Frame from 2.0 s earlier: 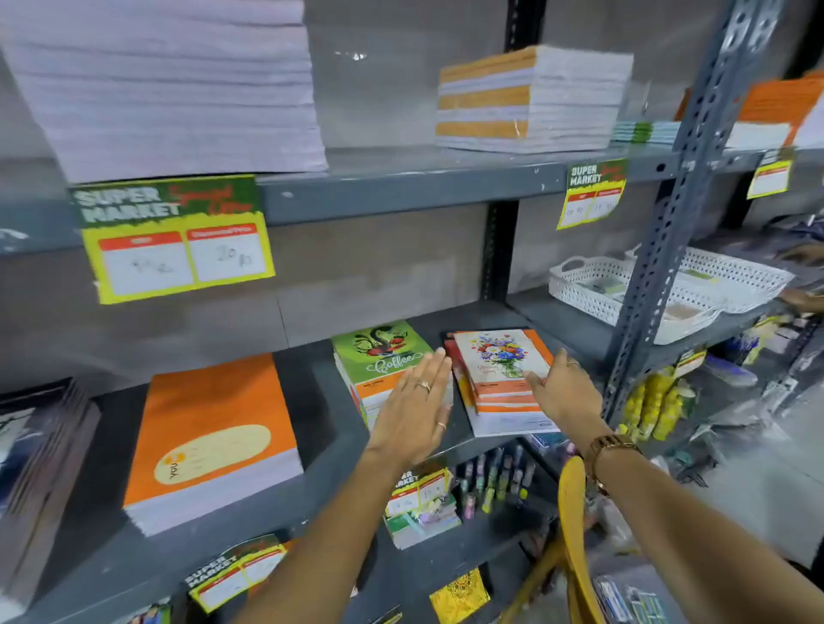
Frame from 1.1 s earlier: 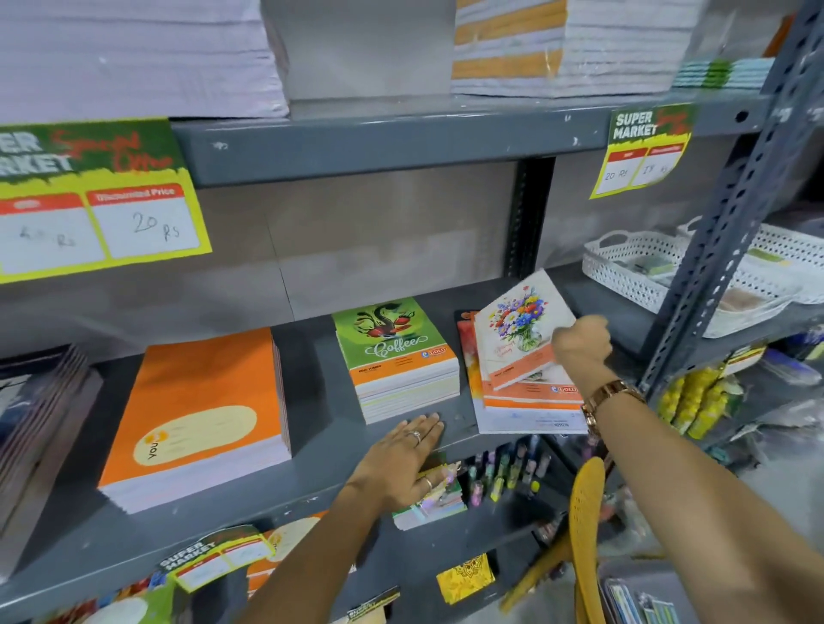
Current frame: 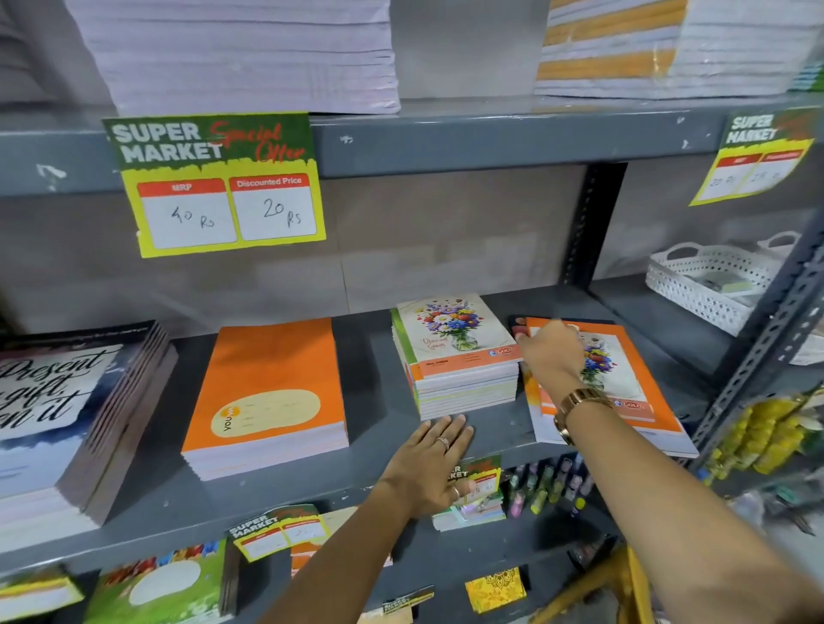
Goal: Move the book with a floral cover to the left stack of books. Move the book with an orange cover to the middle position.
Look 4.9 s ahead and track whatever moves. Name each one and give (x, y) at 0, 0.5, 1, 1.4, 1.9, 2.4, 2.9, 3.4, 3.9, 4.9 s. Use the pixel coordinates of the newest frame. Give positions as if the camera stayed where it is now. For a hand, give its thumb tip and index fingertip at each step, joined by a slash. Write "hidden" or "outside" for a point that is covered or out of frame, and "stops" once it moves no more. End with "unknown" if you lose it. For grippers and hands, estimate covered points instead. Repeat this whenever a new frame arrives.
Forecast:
floral cover notebook: (601, 371) (592, 361) (591, 321) (486, 286) (449, 325) (455, 329) stops
orange cover notebook: (631, 371) (631, 371) (631, 371) (631, 371) (631, 371) (631, 371) (641, 350) (631, 354) (637, 319) (260, 356)
left hand: (481, 484)/(476, 421) (509, 462)/(509, 413) (507, 465)/(504, 414) (492, 478)/(483, 419) (492, 473)/(480, 418) (538, 440)/(513, 398) (564, 411)/(546, 396) (561, 401)/(553, 384) (550, 377)/(553, 366) (187, 420)/(201, 397)
right hand: (522, 333)/(542, 338) (568, 384)/(635, 388) (632, 312)/(653, 314) (542, 278)/(547, 282) (497, 318)/(511, 319) (602, 377)/(641, 382) (619, 400)/(652, 413) (641, 399)/(658, 399) (680, 341)/(677, 342) (328, 387)/(318, 388)

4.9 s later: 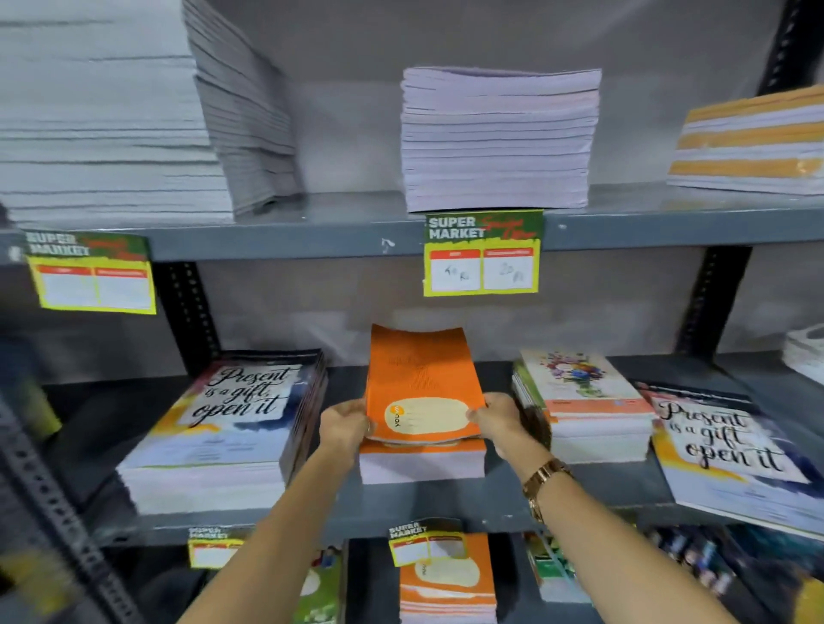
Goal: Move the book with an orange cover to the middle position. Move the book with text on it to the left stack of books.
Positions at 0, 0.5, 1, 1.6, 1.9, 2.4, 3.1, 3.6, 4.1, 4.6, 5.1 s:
orange cover notebook: (421, 383) (416, 403) stops
"Present is a gift" text notebook: (727, 445) (727, 445) (727, 445) (763, 442) (755, 444) (797, 436) (606, 365) (394, 378) (222, 388) (222, 398) (218, 402)
left hand: (367, 426)/(374, 410) (376, 425)/(372, 409) (560, 423)/(560, 402) (683, 473)/(678, 486) (674, 468)/(673, 475) (686, 469)/(692, 456) (520, 405)/(531, 396) unknown
right hand: (470, 418)/(464, 417) (484, 408)/(495, 404) (678, 467)/(690, 448) outside outside outside (696, 418)/(700, 416) unknown

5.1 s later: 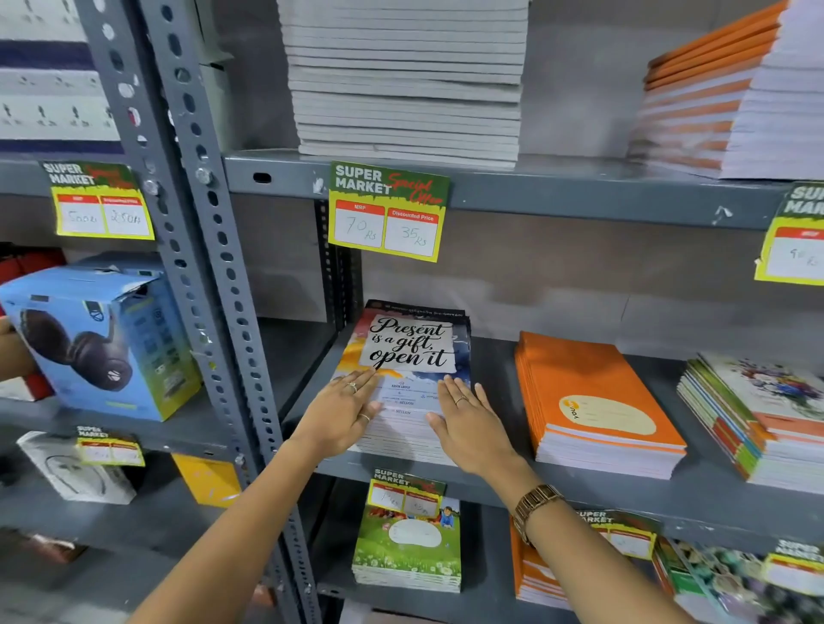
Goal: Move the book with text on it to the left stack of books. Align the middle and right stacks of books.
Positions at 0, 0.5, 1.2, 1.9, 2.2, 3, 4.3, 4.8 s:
left hand: (389, 404)/(377, 373) (385, 413)/(379, 374) (378, 408)/(376, 375) (486, 422)/(467, 425) (565, 434)/(557, 395) (566, 466)/(561, 433) (762, 429)/(725, 386) (806, 444)/(757, 394)
right hand: (422, 405)/(440, 377) (432, 413)/(440, 379) (432, 415)/(440, 381) (580, 432)/(596, 392) (620, 435)/(630, 393) (650, 439)/(623, 417) outside outside

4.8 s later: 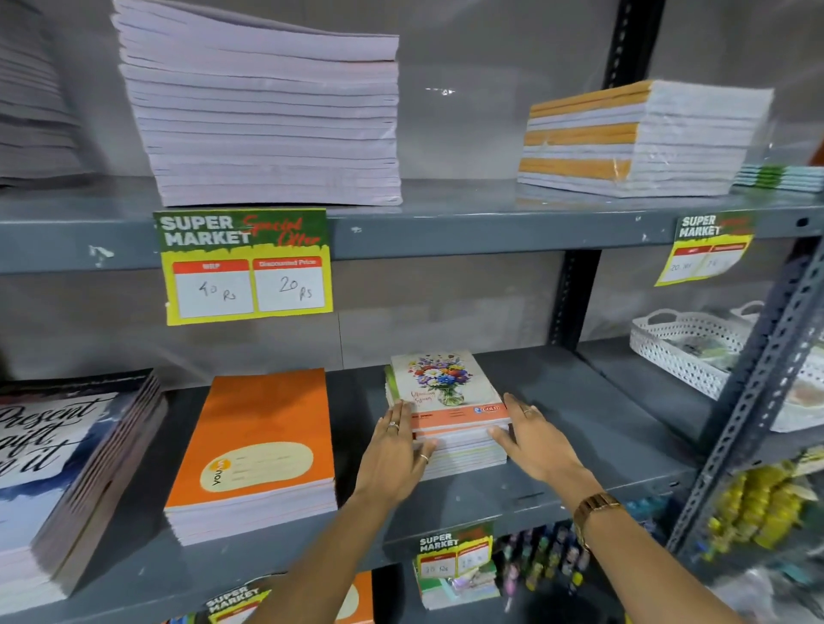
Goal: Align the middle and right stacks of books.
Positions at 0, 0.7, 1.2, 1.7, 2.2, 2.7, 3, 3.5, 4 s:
left hand: (435, 436)/(408, 395) (432, 438)/(415, 400) (420, 438)/(411, 402) (421, 441)/(410, 402) (431, 433)/(418, 396) (431, 427)/(425, 390) stops
right hand: (491, 423)/(507, 390) (490, 428)/(497, 388) (494, 429)/(495, 390) (493, 429)/(493, 390) (484, 425)/(489, 384) (481, 419)/(472, 392) (476, 434)/(467, 420) (475, 437)/(464, 422) (474, 430)/(464, 403)

